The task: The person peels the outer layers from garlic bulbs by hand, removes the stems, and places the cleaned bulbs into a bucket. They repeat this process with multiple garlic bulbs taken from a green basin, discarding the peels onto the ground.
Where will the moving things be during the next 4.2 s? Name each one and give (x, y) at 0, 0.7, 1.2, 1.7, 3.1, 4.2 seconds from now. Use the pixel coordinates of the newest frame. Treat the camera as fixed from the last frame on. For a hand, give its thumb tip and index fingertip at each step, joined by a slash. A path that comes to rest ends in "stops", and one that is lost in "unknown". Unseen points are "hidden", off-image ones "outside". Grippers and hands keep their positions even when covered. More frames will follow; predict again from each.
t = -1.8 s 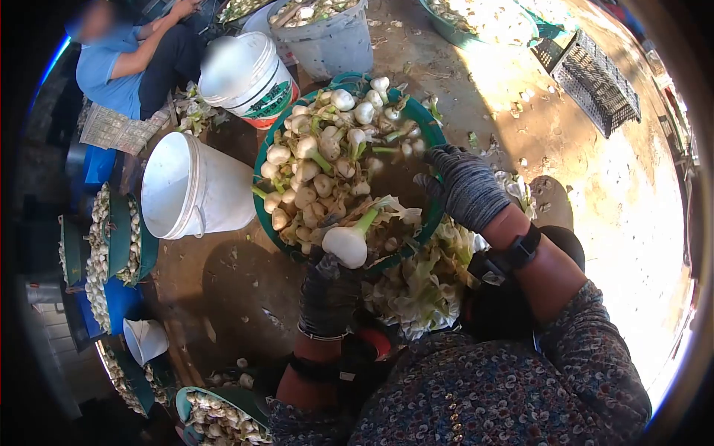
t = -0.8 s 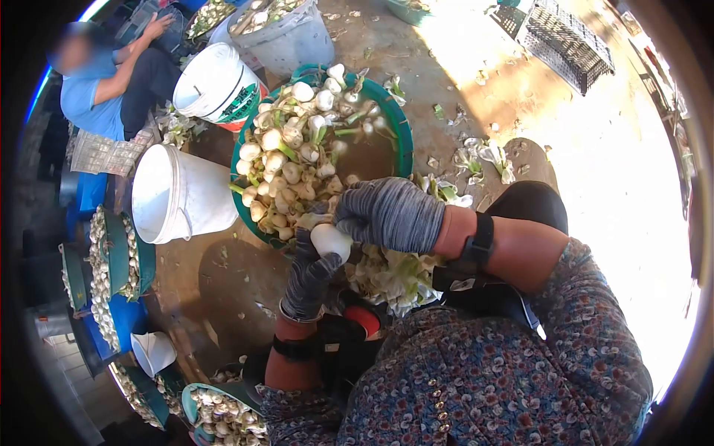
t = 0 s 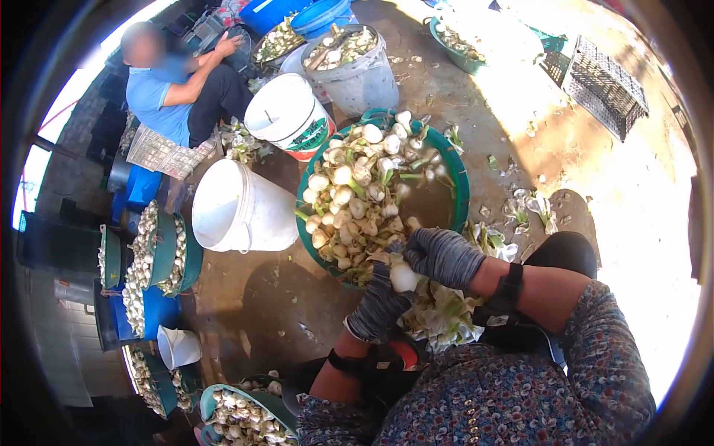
white garlic bulb with green stem: (404, 275) (404, 276) (352, 190) (387, 242) (351, 253) hidden
left hand: (418, 294)/(406, 257) (411, 290)/(388, 241) (353, 197)/(330, 159) (395, 254)/(378, 230) (339, 249)/(358, 244) (442, 233)/(435, 232)
right hand: (411, 254)/(414, 250) (405, 255)/(407, 245) (412, 199)/(419, 157) (411, 252)/(418, 246) (440, 298)/(443, 286) (447, 285)/(448, 279)

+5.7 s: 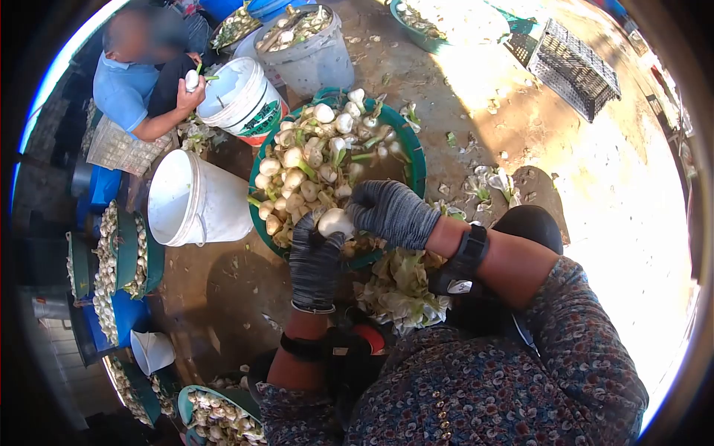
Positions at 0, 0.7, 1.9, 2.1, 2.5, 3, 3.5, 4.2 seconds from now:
white garlic bulb with green stem: (336, 224) (348, 234) (354, 232) (354, 228) (343, 216) hidden hidden hidden
white garlic bulb with green stem: hidden hidden (392, 181) (392, 181) (392, 181) (392, 181) (378, 189) (349, 206)
left hand: (342, 234)/(323, 214) (353, 242)/(340, 215) (367, 248)/(353, 218) (363, 244)/(345, 209) (326, 219)/(331, 198) (310, 122)/(319, 124) (396, 182)/(386, 185) (365, 216)/(342, 187)
right hand: (349, 216)/(354, 212) (371, 233)/(365, 222) (364, 225)/(374, 221) (364, 219)/(370, 216) (397, 160)/(401, 160) (411, 269)/(405, 260) (417, 258)/(413, 253) (377, 182)/(382, 182)

